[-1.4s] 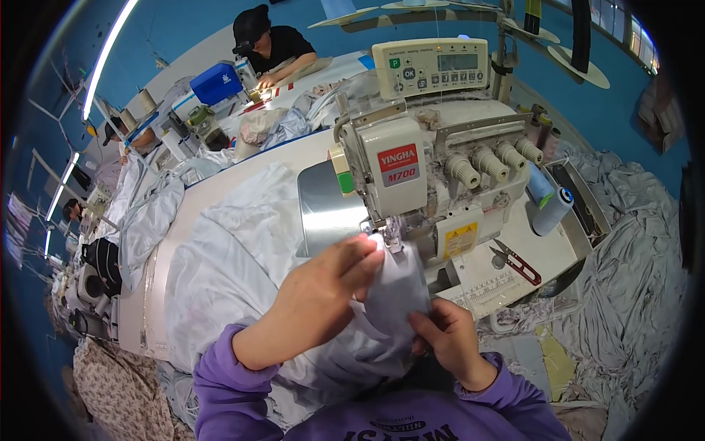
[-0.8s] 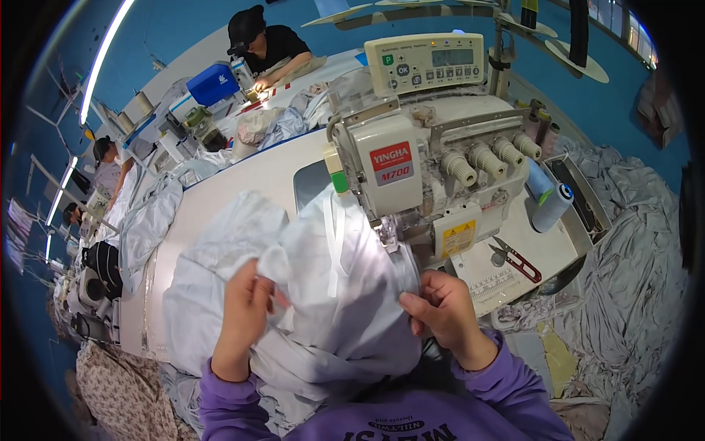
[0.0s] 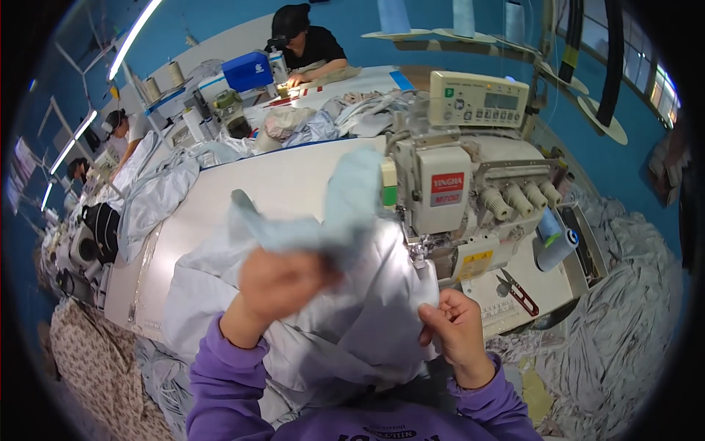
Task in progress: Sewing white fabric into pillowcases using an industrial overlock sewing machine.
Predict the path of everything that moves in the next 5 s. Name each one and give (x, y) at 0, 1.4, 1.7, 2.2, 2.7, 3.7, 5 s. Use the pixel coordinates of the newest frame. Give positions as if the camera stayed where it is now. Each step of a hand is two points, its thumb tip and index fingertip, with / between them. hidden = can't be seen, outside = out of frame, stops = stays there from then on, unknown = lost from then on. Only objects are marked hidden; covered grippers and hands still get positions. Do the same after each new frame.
large white fabric piece: (314, 298) (307, 307) (333, 314) (346, 287) (346, 261) (311, 277) (311, 326)
left hand: (326, 274)/(334, 272) (304, 343)/(299, 323) (262, 299)/(265, 292) (264, 179)/(266, 174) (276, 63)/(275, 63) (294, 400)/(294, 402) outside/(387, 419)
right hand: (423, 309)/(425, 311) (418, 305)/(419, 309) (418, 307)/(424, 311) (416, 307)/(426, 315) (416, 307)/(422, 315) (341, 387)/(338, 375) (391, 370)/(386, 357)

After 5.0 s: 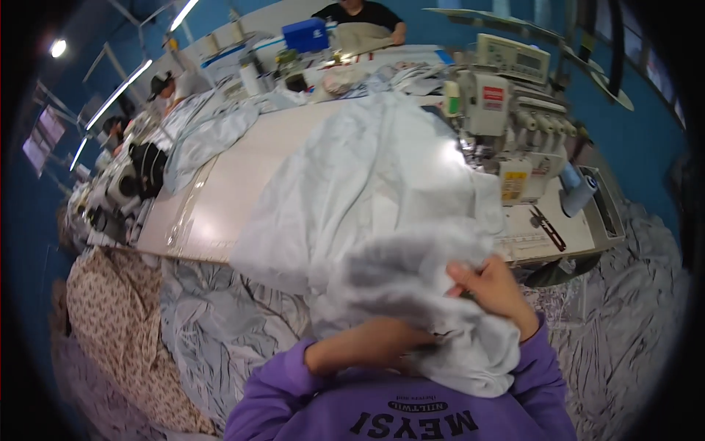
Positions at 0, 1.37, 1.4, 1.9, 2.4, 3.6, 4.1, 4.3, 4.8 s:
large white fabric piece: (380, 226) (394, 193) (397, 191) (397, 170) (398, 162) (400, 189) (406, 158) (397, 148) (403, 188)
left hand: (411, 370)/(436, 338) (262, 210)/(256, 215) (261, 199)/(255, 204) (254, 89)/(254, 88) (304, 53)/(296, 44) (324, 185)/(334, 177) (322, 55)/(325, 51) (317, 27)/(318, 23) (349, 171)/(353, 161)
right hand: (451, 271)/(445, 263) (476, 208)/(478, 224) (476, 208)/(478, 224) (474, 209)/(478, 222) (478, 209)/(479, 223) (475, 211)/(478, 221) (479, 209)/(479, 215) (479, 209)/(480, 217) (479, 210)/(483, 220)

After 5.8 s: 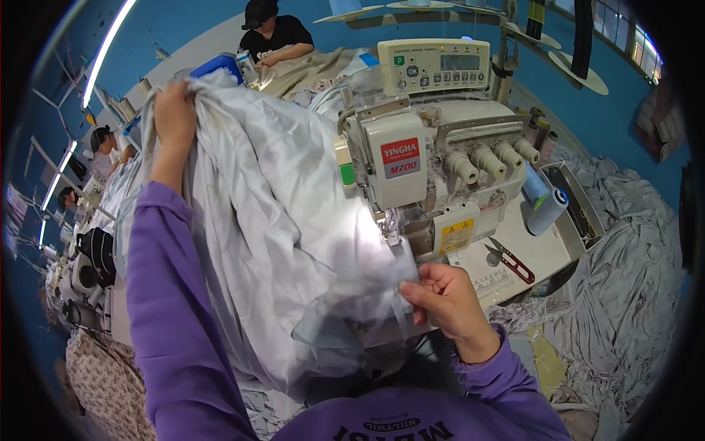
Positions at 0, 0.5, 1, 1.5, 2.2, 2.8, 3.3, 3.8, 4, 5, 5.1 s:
large white fabric piece: (286, 232) (272, 237) (277, 231) (278, 226) (279, 272) (308, 315) (268, 270) (269, 264) (275, 260) (320, 264) (304, 268)
left hand: (190, 96)/(192, 87) (367, 296)/(398, 276) (361, 292)/(387, 279) (361, 283)/(376, 271) (293, 193)/(314, 184) (318, 263)/(355, 244) (313, 295)/(354, 270) (346, 291)/(380, 271) (349, 276)/(381, 255) (317, 313)/(306, 275) (313, 350)/(303, 325)
right hand: (404, 287)/(407, 291) (411, 280)/(409, 288) (414, 293)/(404, 266) (414, 286)/(405, 260) (388, 386)/(374, 370) (512, 345)/(525, 322) (387, 393)/(383, 372) (423, 320)/(431, 304) (412, 296)/(425, 276) (406, 287)/(409, 299) (400, 289)/(403, 300)

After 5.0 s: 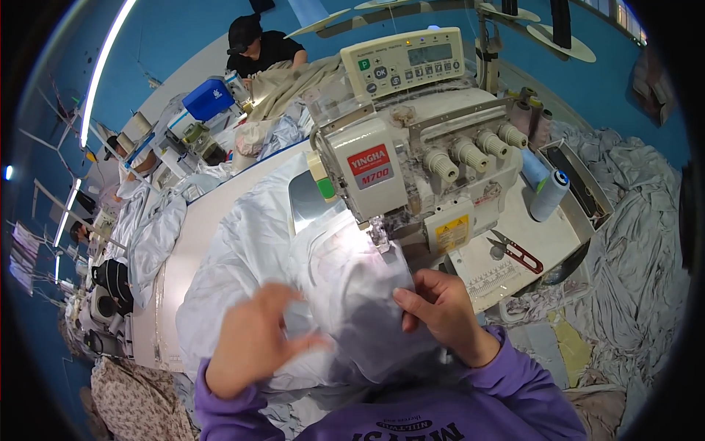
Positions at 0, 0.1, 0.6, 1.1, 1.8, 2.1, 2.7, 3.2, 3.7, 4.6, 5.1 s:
large white fabric piece: (308, 281) (296, 286) (296, 301) (292, 296) (285, 297) (300, 288) (298, 296) (296, 281) (300, 288) (271, 314) (310, 344)
left hand: (314, 328)/(298, 292) (317, 364)/(304, 340) (218, 334)/(213, 345) (175, 317)/(192, 329) (139, 284)/(151, 289) (294, 333)/(262, 293) (212, 285)/(213, 278) (170, 181)/(170, 172) (249, 180)/(245, 173) (291, 403)/(287, 398) (178, 351)/(143, 323)
right hand: (398, 294)/(405, 305) (392, 297)/(397, 308) (393, 295)/(398, 304) (394, 294)/(405, 305) (394, 298)/(405, 304) (397, 294)/(406, 302) (396, 295)/(399, 297) (397, 293)/(400, 295) (398, 296)/(392, 297) (374, 280)/(360, 279) (384, 235)/(380, 236)

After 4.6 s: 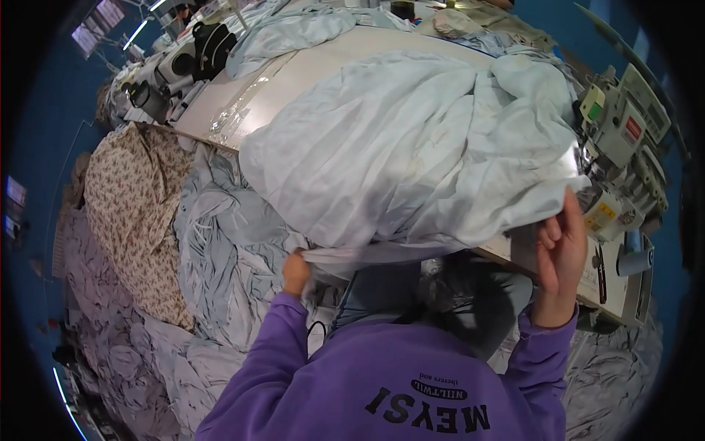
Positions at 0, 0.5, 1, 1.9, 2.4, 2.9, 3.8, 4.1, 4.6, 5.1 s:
large white fabric piece: (402, 160) (535, 197) (466, 178) (490, 155) (496, 165) (512, 169) (517, 148) (493, 163) (516, 171) (517, 166)
left hand: (303, 259)/(303, 252) (574, 88)/(625, 65) (412, 228)/(442, 179) (363, 193)/(380, 151) (337, 148)/(320, 139) (364, 62)/(348, 51) (462, 113)/(475, 43) (395, 164)/(392, 159) (438, 119)/(428, 103) (425, 69)/(425, 64)
right hand: (571, 197)/(562, 188) (595, 177)/(586, 176) (578, 190)/(572, 196) (562, 227)/(553, 227) (567, 217)/(559, 221) (562, 220)/(555, 231) stops

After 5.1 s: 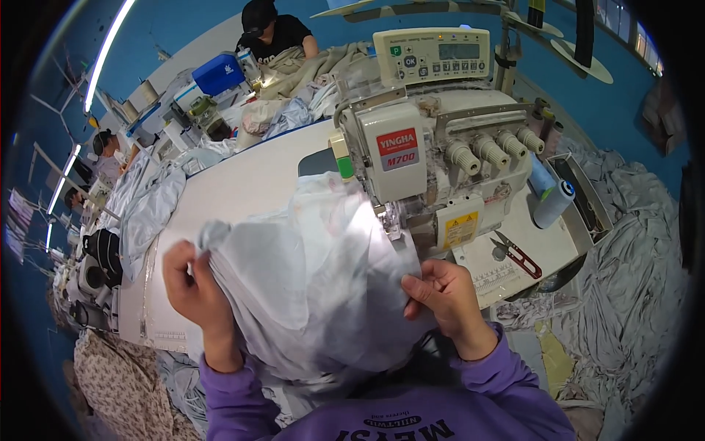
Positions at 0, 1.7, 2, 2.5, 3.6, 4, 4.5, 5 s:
large white fabric piece: (314, 281) (307, 268) (297, 254) (275, 221) (304, 253) (268, 241) (264, 239) (279, 239)
left hand: (200, 254)/(194, 254) (197, 153)/(203, 149) (197, 96)/(204, 95) (185, 31)/(192, 23) (312, 220)/(320, 183) (376, 291)/(405, 270) (379, 279)/(387, 255) (369, 301)/(386, 284)
right hand: (403, 282)/(408, 287) (404, 286)/(408, 290) (403, 286)/(410, 292) (402, 290)/(406, 295) (409, 280)/(413, 296) (401, 340)/(394, 320) (417, 292)/(407, 286) (422, 294)/(413, 283)

